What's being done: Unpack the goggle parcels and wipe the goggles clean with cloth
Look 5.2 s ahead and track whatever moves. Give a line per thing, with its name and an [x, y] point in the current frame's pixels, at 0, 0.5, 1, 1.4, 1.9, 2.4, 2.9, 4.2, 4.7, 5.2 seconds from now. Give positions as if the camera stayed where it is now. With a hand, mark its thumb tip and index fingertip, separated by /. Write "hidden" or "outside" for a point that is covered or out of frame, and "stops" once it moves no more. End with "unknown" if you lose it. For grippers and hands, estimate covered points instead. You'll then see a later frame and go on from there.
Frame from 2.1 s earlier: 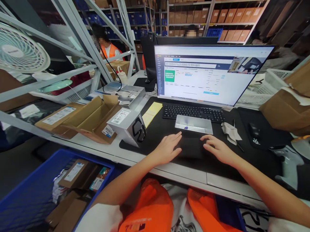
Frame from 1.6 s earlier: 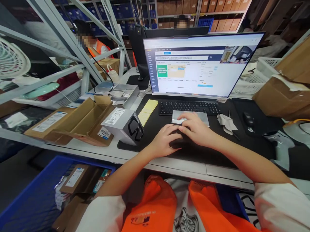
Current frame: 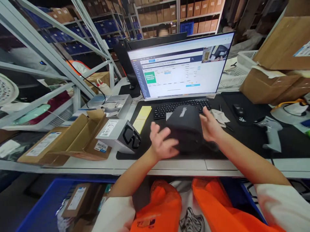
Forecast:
black zippered goggle case: [185, 126] [183, 110] [183, 119] [184, 125] [180, 131] [179, 131] [189, 119] hidden hidden hidden
silver inner box tray: [169, 117] [169, 117] [169, 117] [169, 117] [167, 136] [167, 143] [150, 127] hidden hidden hidden
silver box with goggle picture: [119, 136] [119, 136] [119, 136] [119, 136] [119, 136] [119, 136] [146, 111] [191, 118] [176, 120] [174, 123]
grey barcode scanner: [272, 132] [272, 132] [272, 132] [272, 132] [272, 132] [272, 132] [272, 132] [272, 132] [272, 132] [252, 136]
right hand: [201, 107]/[190, 116] [199, 104]/[199, 100] [192, 109]/[189, 108] [187, 117]/[188, 122] [183, 141]/[177, 123] [183, 140]/[176, 127] [183, 131]/[190, 111] [204, 125]/[196, 128] unknown

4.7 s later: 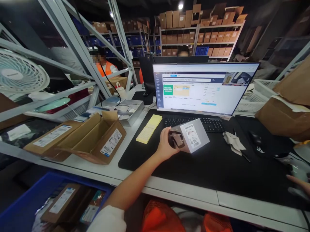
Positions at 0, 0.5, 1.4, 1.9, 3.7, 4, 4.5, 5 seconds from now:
silver box with goggle picture: [189, 137] [185, 139] [186, 143] [190, 150] [183, 144] stops
grey barcode scanner: [297, 169] [276, 171] [240, 173] stops
yellow sticker sheets: [149, 128] [149, 128] [149, 128] [149, 128] [152, 126] [154, 125] [145, 116] [152, 105]
black computer mouse: [256, 138] [256, 138] [263, 135] [255, 134] [257, 137] [257, 136] [257, 136] [251, 121]
left hand: [179, 148]/[170, 128] [175, 143]/[174, 130] [178, 158]/[178, 135] [179, 163]/[182, 140] [155, 127]/[147, 124] [155, 128]/[150, 123] [144, 113]/[144, 111] [154, 104]/[150, 101]

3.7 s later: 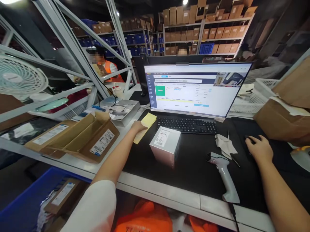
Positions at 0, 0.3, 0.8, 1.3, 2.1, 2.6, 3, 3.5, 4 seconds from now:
yellow sticker sheets: [145, 126] [146, 126] [135, 117] [138, 107] [143, 106] [143, 104] [133, 106] [135, 109] [140, 131]
black computer mouse: [251, 140] [250, 140] [251, 140] [238, 126] hidden hidden hidden [231, 144] [231, 144]
left hand: [148, 128]/[141, 124] [148, 128]/[143, 124] [134, 114]/[134, 112] [139, 107]/[137, 104] [142, 116]/[143, 109] [144, 116]/[144, 109] [135, 112]/[132, 102] [135, 111]/[133, 104] [145, 125]/[142, 122]
right hand: [246, 140]/[248, 139] [245, 140]/[246, 138] [246, 140]/[246, 137] [234, 123]/[233, 120] [138, 113]/[145, 115] [139, 111]/[143, 115] [169, 133]/[173, 136] [178, 156]/[172, 140] [184, 161]/[182, 147]

